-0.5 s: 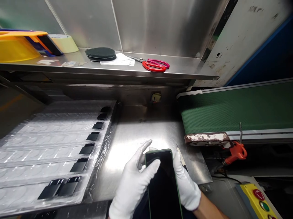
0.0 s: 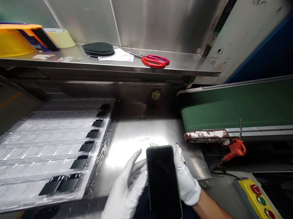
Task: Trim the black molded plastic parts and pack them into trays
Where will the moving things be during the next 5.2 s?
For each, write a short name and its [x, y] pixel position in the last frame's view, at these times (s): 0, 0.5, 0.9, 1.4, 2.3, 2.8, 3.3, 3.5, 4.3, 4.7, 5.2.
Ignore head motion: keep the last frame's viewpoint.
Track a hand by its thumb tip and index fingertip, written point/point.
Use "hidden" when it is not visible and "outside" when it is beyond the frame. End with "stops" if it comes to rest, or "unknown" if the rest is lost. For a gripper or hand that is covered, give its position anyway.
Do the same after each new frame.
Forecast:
smartphone in green case: [163, 182] [159, 180] [157, 177] [154, 176] [156, 176] [154, 175] [154, 175] [154, 177] [154, 183] [153, 187] [151, 194]
left hand: [145, 169]/[140, 152] [138, 169]/[179, 194] [134, 164]/[177, 192] [134, 168]/[175, 197] [136, 165]/[177, 187] [134, 165]/[173, 181] [135, 167]/[174, 183] unknown
right hand: [178, 147]/[150, 150] [180, 144]/[170, 128] [155, 171]/[146, 142] [157, 185]/[146, 158] [174, 161]/[163, 142] [179, 179]/[164, 158] [183, 183]/[167, 164] [180, 196]/[162, 178] outside/[155, 199] [176, 212]/[161, 185] outside/[154, 206]

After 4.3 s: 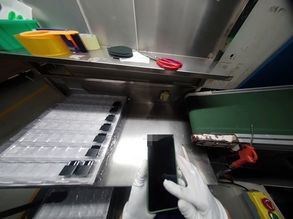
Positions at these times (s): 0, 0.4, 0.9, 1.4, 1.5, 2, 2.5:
smartphone in green case: [163, 173] [162, 176] [161, 181] [162, 182] [160, 186] stops
right hand: [183, 209]/[166, 184] [185, 200]/[171, 173] outside/[163, 191] [187, 194]/[180, 163] [189, 190]/[183, 161] [191, 193]/[178, 168] [184, 205]/[170, 187]

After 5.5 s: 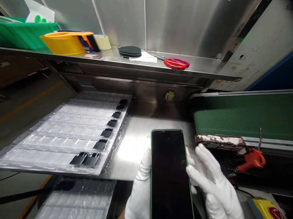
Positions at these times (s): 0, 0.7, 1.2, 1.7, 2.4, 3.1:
smartphone in green case: [170, 175] [169, 174] [169, 173] [170, 171] [168, 166] [166, 162]

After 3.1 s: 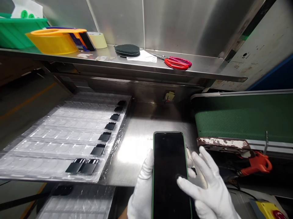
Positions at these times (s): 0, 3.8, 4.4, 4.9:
smartphone in green case: [171, 176] hidden [128, 137] [128, 137]
black molded plastic part: hidden [199, 164] [191, 176] [189, 178]
right hand: [198, 204]/[181, 179] [192, 165]/[194, 162] [194, 175]/[192, 184] [188, 188]/[184, 179]

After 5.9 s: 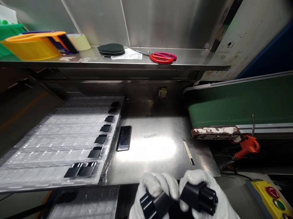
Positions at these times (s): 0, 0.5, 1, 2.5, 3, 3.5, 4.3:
black molded plastic part: [155, 206] [159, 188] [162, 191] hidden hidden hidden hidden
black molded plastic part: [199, 197] [193, 194] [190, 192] hidden hidden hidden hidden
orange air blow gun: [249, 146] [249, 146] [249, 146] [249, 146] [277, 161] [280, 178] [286, 214]
left hand: outside/[157, 196] [173, 203]/[171, 185] [174, 203]/[174, 191] unknown
right hand: outside/[185, 184] [187, 193]/[182, 180] [185, 191]/[177, 177] [233, 153]/[241, 149] [271, 152]/[266, 145] unknown

